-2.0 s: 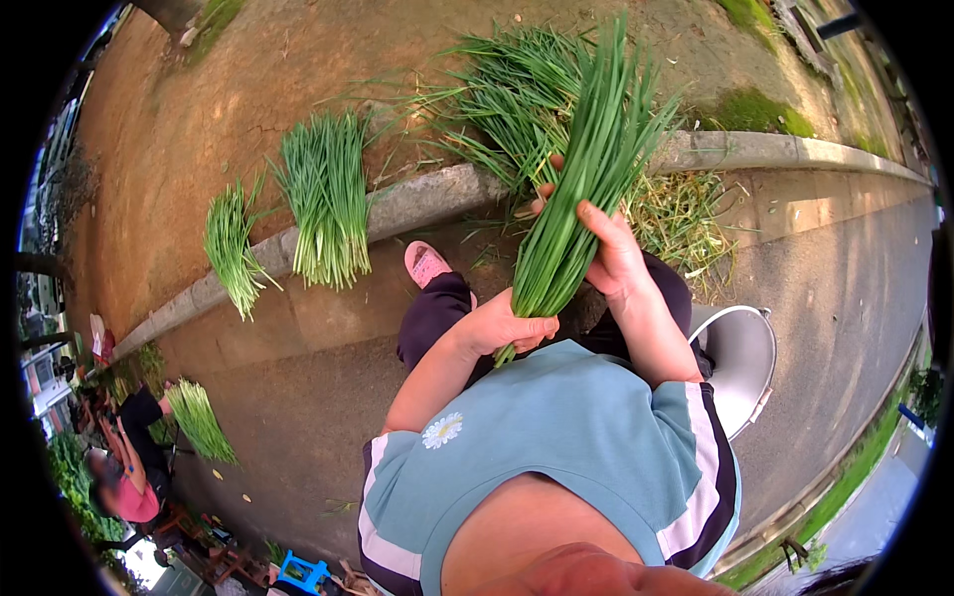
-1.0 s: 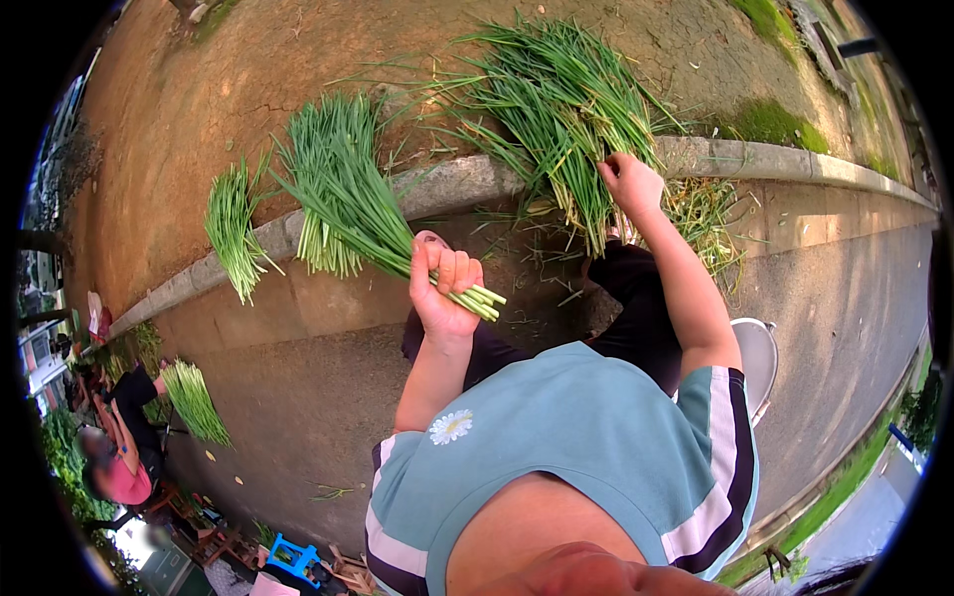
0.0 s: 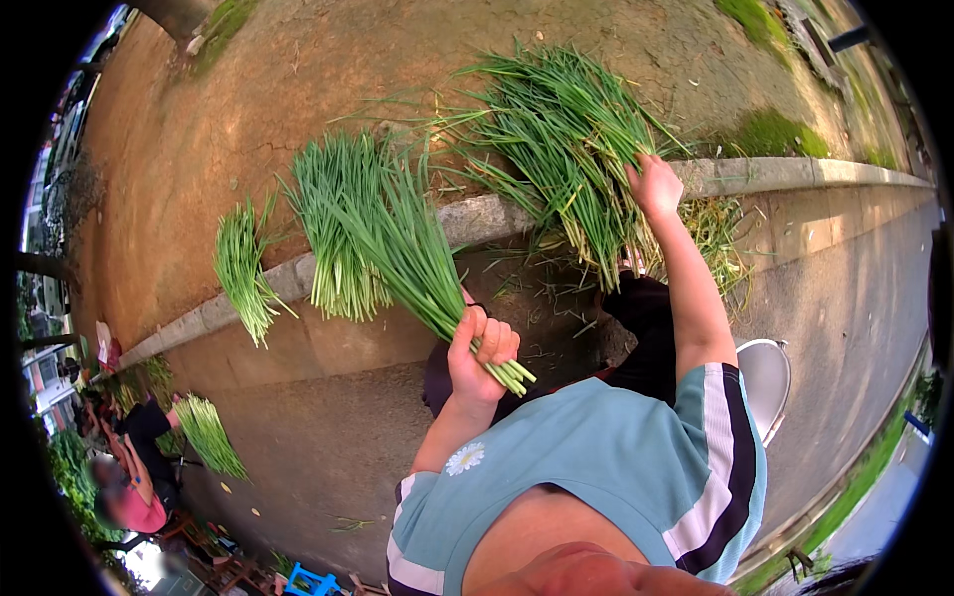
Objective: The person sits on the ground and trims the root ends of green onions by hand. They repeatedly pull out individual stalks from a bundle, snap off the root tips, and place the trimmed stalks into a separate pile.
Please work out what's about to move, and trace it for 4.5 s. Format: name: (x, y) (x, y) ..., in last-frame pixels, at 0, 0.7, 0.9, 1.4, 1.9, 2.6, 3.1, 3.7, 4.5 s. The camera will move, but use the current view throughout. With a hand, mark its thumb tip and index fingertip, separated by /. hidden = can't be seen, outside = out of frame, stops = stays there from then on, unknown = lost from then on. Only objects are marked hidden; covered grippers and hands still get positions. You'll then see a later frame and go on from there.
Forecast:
bunch of trimmed green onions: (420, 274) (438, 268) (441, 266) (444, 266) (449, 266) (480, 238) (473, 252) (489, 266) (539, 268)
single green onion stalk: hidden hidden hidden (652, 152) (760, 137) (689, 284) (700, 362) (698, 345) (706, 316)
left hand: (463, 311)/(475, 338) (481, 309)/(486, 335) (482, 307)/(487, 334) (484, 308)/(489, 334) (488, 306)/(501, 315) (581, 369)/(579, 348) (573, 395)/(563, 382) (593, 381)/(580, 349) (608, 384)/(609, 367)
right hand: (629, 175)/(639, 155) (643, 150)/(647, 149) (650, 144)/(649, 140) (657, 191)/(663, 194) (768, 217)/(746, 182) (606, 372)/(590, 360) (650, 397)/(627, 373) (639, 375)/(635, 359) (636, 385)/(633, 364)

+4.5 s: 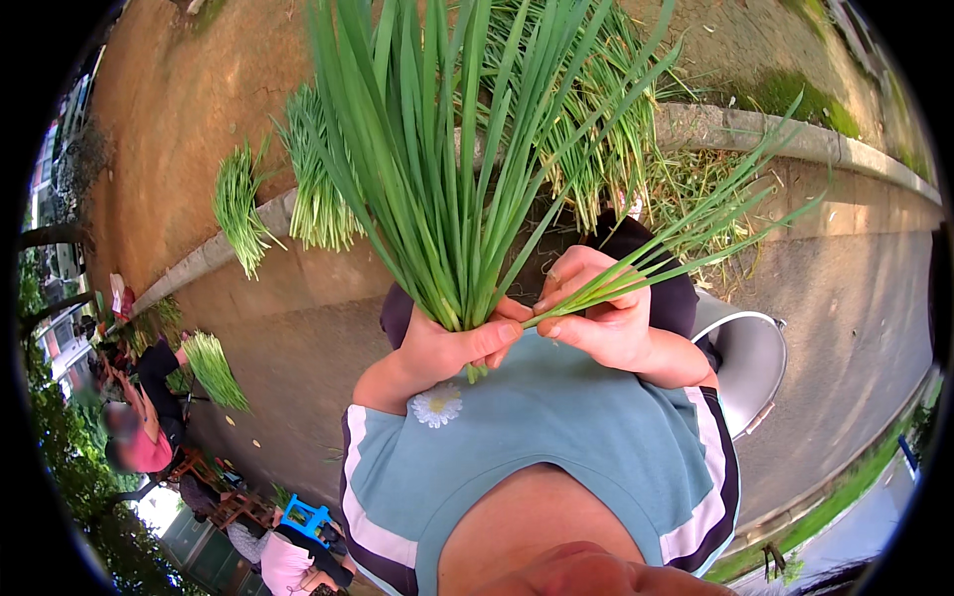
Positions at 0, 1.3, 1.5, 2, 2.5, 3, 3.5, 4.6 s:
bunch of trimmed green onions: (440, 194) (440, 193) (450, 197) (440, 199) (465, 196) (465, 191) (457, 193) (371, 211)
single green onion stalk: (648, 265) (635, 278) (625, 272) (630, 265) (627, 257) (612, 263) (608, 245) (454, 150)
left hand: (512, 329)/(521, 309) (502, 310)/(513, 292) (497, 309)/(511, 300) (501, 310)/(510, 291) (505, 312)/(521, 284) (502, 296)/(519, 286) (491, 296)/(509, 289) (431, 248)/(445, 218)
right hand: (543, 335)/(544, 309) (581, 306)/(578, 284) (583, 297)/(583, 280) (588, 311)/(588, 277) (599, 288)/(595, 274) (597, 281)/(588, 260) (667, 223)/(655, 207) (647, 160)/(582, 145)

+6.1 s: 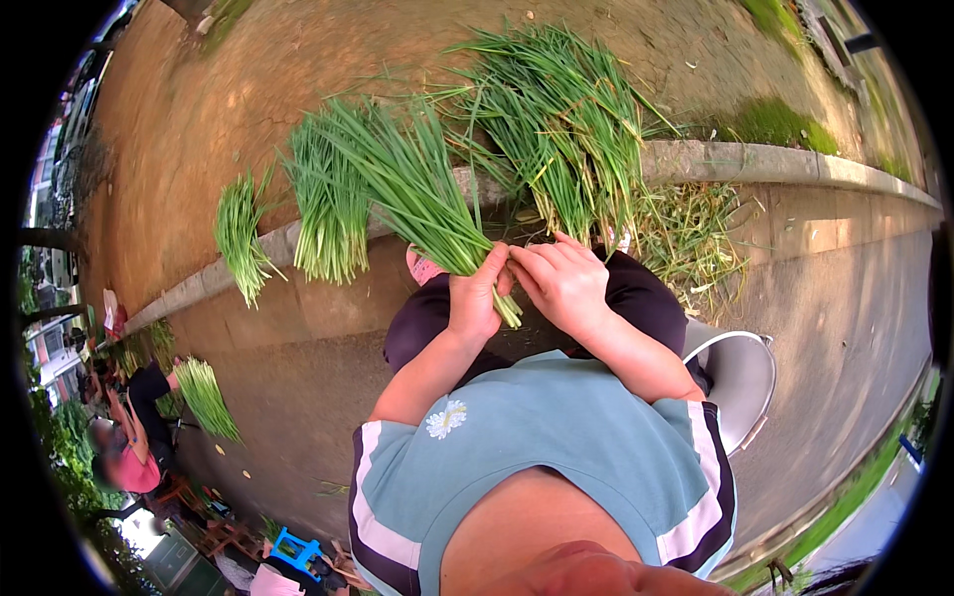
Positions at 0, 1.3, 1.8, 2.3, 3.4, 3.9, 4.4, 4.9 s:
bunch of trimmed green onions: (425, 209) (397, 224) (402, 210) (408, 201) (417, 198) (424, 203) (424, 200) (428, 194)
single green onion stalk: hidden (436, 215) (449, 204) (461, 201) (466, 204) (467, 205) (472, 202) (479, 202)
left hand: (501, 249)/(503, 251) (461, 234)/(469, 239) (482, 244)/(474, 237) (492, 247)/(481, 242) (491, 250)/(491, 243) (490, 247)/(492, 236) stops
right hand: (522, 261)/(523, 250) (528, 260)/(518, 251) (515, 273)/(511, 264) (516, 275)/(507, 269) (518, 274)/(510, 277) (520, 260)/(510, 263) (524, 272)/(509, 275) (526, 275)/(514, 275)

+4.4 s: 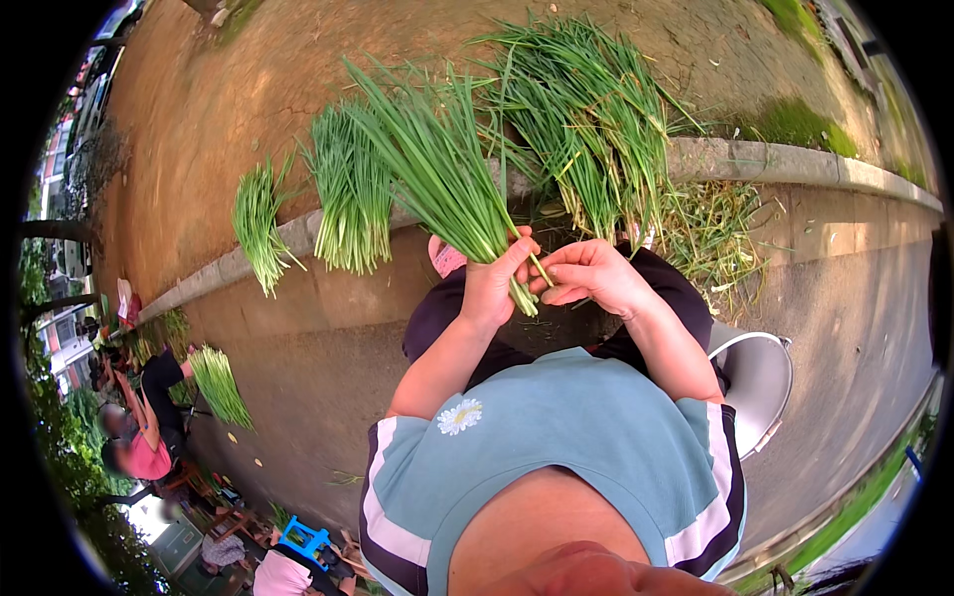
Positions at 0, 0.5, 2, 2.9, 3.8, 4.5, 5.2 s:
bunch of trimmed green onions: (453, 191) (457, 185) (478, 187) (465, 190) (438, 204) (445, 187) (359, 212)
left hand: (525, 241)/(525, 230) (525, 243)/(527, 230) (524, 239)/(538, 226) (525, 223)/(526, 221) (502, 216)/(507, 218) (523, 216)/(528, 227) (405, 244)/(418, 273)
right hand: (553, 267)/(538, 269) (556, 269)/(543, 269) (552, 263)/(543, 269) (540, 262)/(543, 250) (523, 259)/(520, 235) (563, 220)/(528, 221) (630, 127)/(630, 123)

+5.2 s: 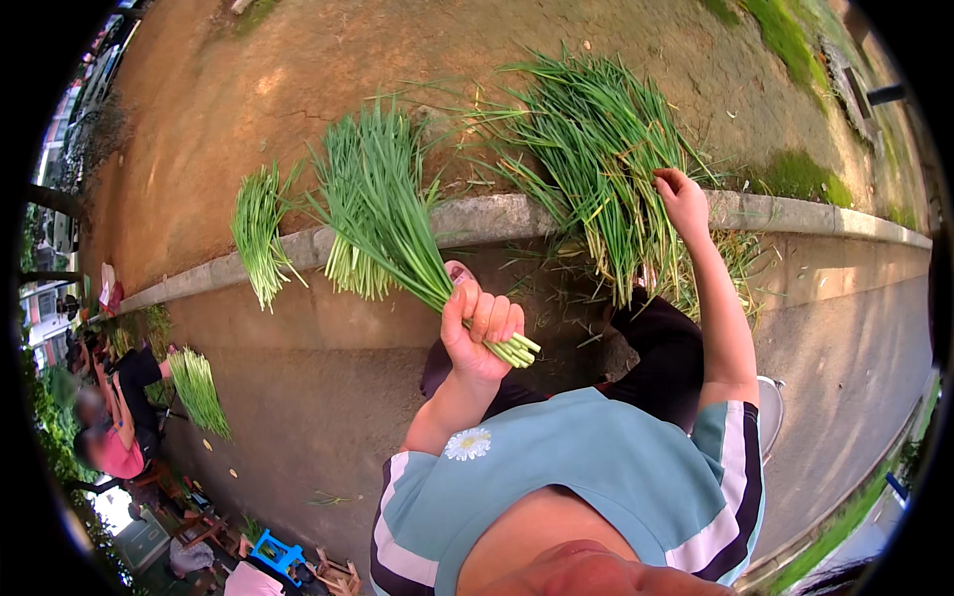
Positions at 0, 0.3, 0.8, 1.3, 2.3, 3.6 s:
bunch of trimmed green onions: (405, 246) (406, 255) (422, 249) (436, 256) hidden (438, 280)
left hand: (455, 286)/(466, 318) (448, 290)/(456, 321) (463, 296)/(470, 328) (473, 298)/(477, 327) unknown
right hand: (661, 179)/(660, 175) (616, 173)/(612, 156) (579, 160)/(576, 136) (619, 139)/(622, 124) (611, 262)/(627, 248) (626, 237)/(642, 245)

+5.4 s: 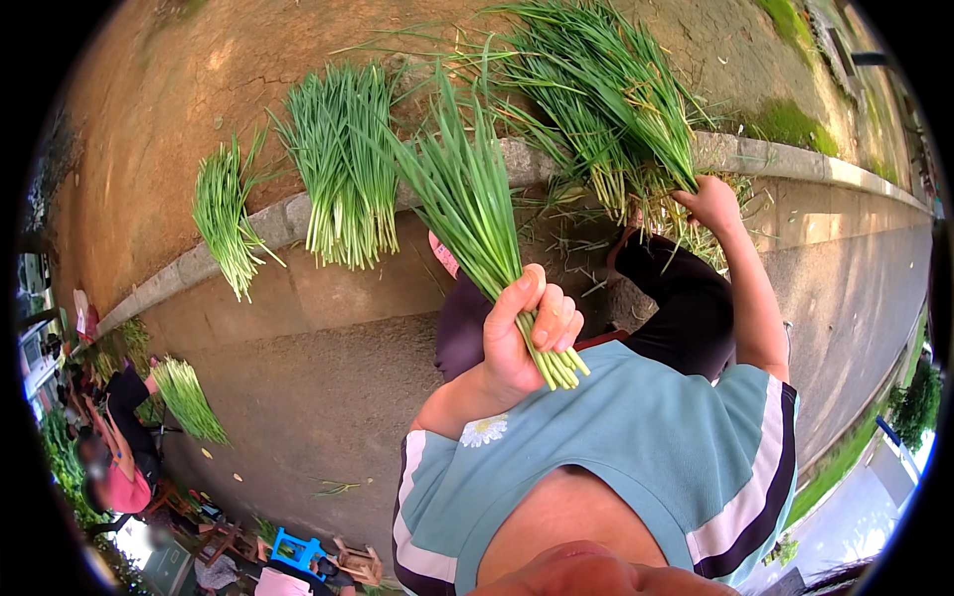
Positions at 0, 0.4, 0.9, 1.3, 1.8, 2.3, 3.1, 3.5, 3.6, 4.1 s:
bunch of trimmed green onions: (480, 231) (486, 228) (487, 223) (492, 221) (499, 217) (505, 215) (530, 207) (537, 214) (538, 213) (562, 121)
few untrimmed green onion stalks: (659, 134) (663, 121) (673, 137) (697, 134) (737, 99) (745, 145) (724, 123) (758, 102) (755, 106) (698, 69)
left hand: (525, 272)/(524, 309) (530, 269)/(528, 307) (533, 266)/(529, 302) (536, 262)/(535, 298) (542, 258)/(538, 293) (549, 252)/(550, 286) (563, 233)/(567, 264) (566, 231)/(568, 258) (568, 228)/(571, 255) (656, 170)/(648, 149)
right hand: (679, 191)/(691, 194) (697, 160)/(695, 168) (702, 193)/(710, 197) (731, 173)/(720, 176) (747, 163)/(737, 163) (767, 172)/(747, 166) (744, 169)/(741, 171) (773, 151)/(754, 141) (768, 148)/(752, 135) (701, 179)/(691, 154)

